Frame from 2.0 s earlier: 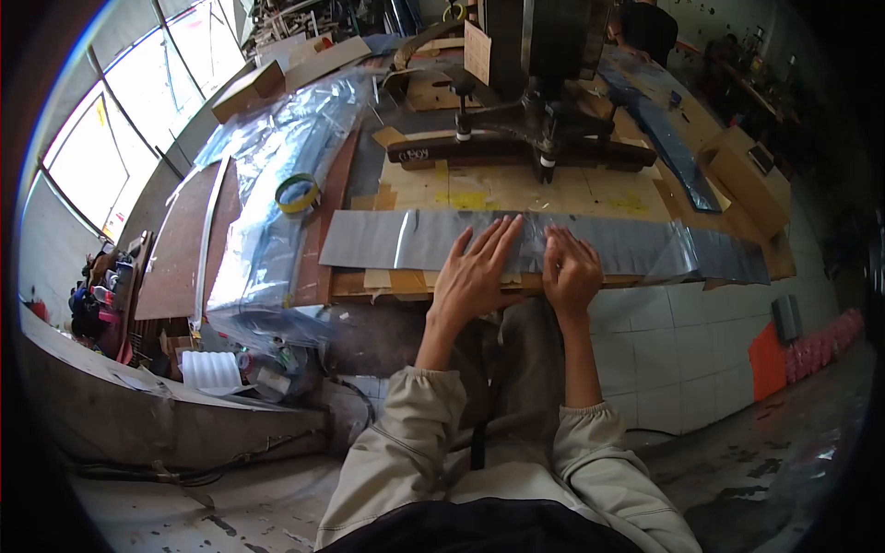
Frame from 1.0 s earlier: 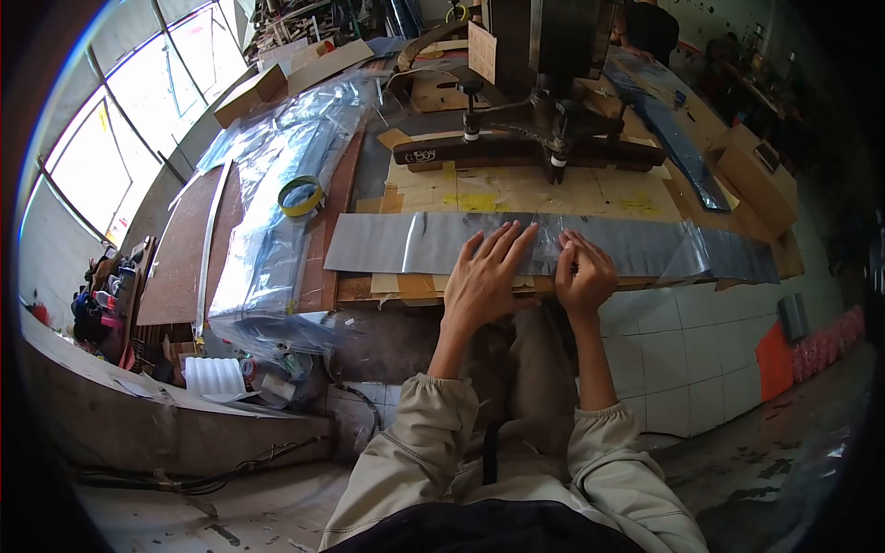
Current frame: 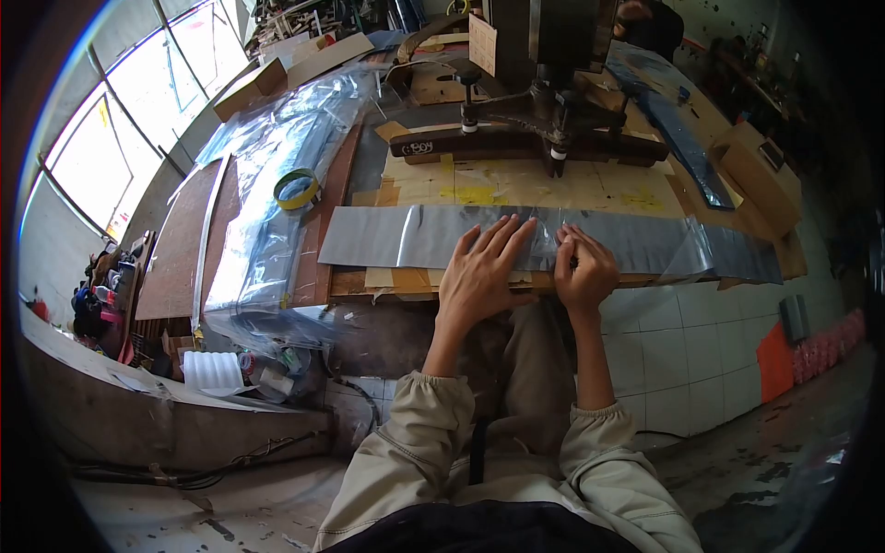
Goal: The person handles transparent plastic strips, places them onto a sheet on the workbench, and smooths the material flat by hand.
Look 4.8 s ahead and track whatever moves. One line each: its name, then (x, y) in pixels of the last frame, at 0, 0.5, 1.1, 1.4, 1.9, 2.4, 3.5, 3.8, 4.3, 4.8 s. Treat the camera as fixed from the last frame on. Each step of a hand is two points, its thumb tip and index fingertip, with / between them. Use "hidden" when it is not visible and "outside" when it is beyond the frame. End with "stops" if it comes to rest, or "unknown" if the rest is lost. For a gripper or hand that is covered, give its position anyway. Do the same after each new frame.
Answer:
clear plastic film piece: (564, 242) (563, 243) (563, 243) (562, 243) (562, 242) (560, 242) (553, 236) (553, 234) (562, 233) (623, 257)
right hand: (569, 238)/(565, 233) (569, 238)/(566, 232) (570, 238)/(565, 232) (569, 239)/(565, 231) (569, 238)/(565, 231) (569, 239)/(564, 231) (547, 251)/(547, 226) (550, 251)/(552, 233) (578, 260)/(569, 248) (675, 247)/(650, 249)

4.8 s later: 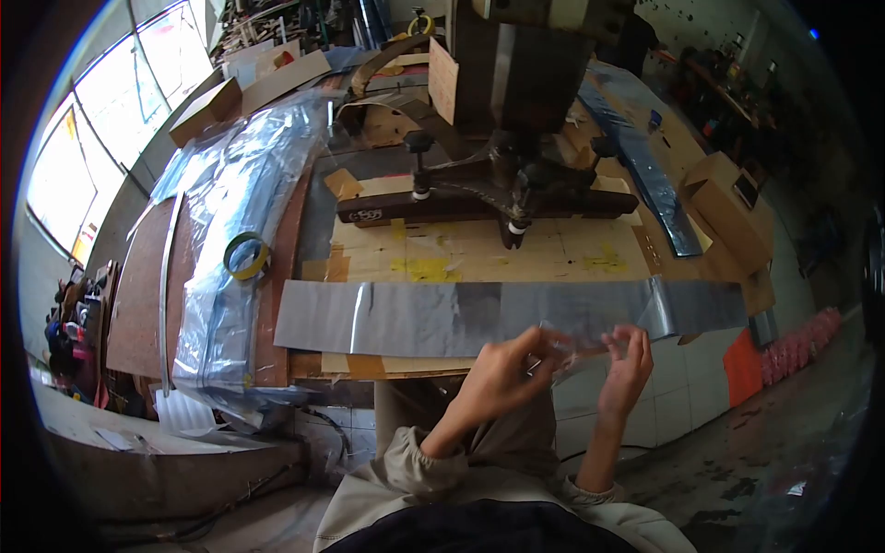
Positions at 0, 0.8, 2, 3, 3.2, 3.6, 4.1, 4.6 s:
clear plastic film piece: (578, 348) (502, 378) (510, 376) (675, 440) hidden hidden hidden hidden
long grey glossy sheet: (520, 317) (520, 317) (520, 317) (520, 317) (520, 317) (534, 317) (549, 314) (537, 317)
left hand: (544, 359)/(555, 340) (460, 355)/(418, 292) (459, 344)/(445, 294) (392, 359)/(392, 349) (393, 357)/(372, 302) (423, 370)/(403, 298) (452, 369)/(429, 303) (450, 371)/(430, 302)
right hand: (634, 335)/(608, 332) (536, 377)/(557, 299) (567, 367)/(549, 326) (696, 390)/(680, 391) (700, 367)/(710, 366) (640, 318)/(667, 297) (657, 304)/(678, 289) (545, 298)/(556, 272)

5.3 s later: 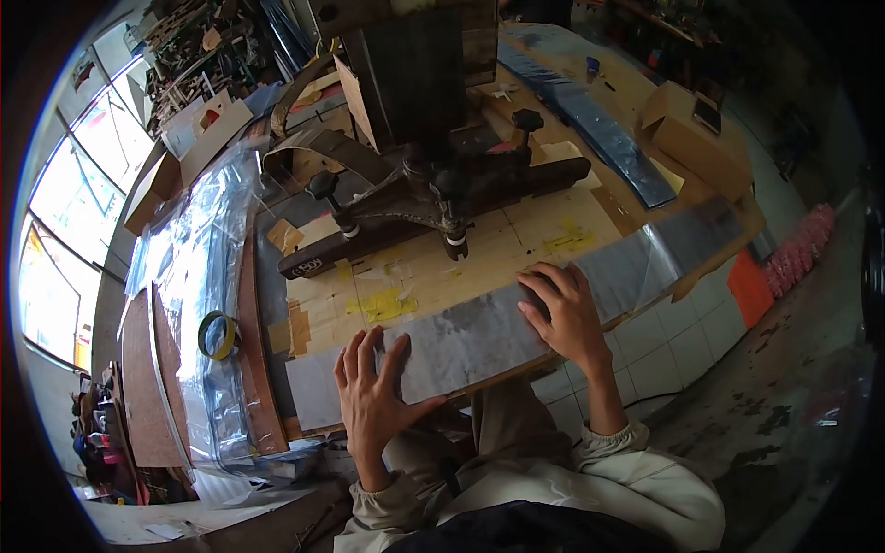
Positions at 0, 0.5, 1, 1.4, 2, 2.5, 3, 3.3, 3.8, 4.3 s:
brown cardboard box: (698, 142) (698, 142) (695, 140) (680, 128) (680, 126) (679, 123) (677, 122) (671, 117) (660, 108) (660, 116)
right hand: (523, 306)/(524, 278) (604, 266)/(618, 232) (754, 168)/(745, 176) (729, 154)/(721, 160) (728, 150)/(723, 159) (731, 150)/(724, 157) (725, 147)/(719, 152) (715, 139)/(708, 149) (691, 126)/(689, 138) (605, 259)/(605, 243)

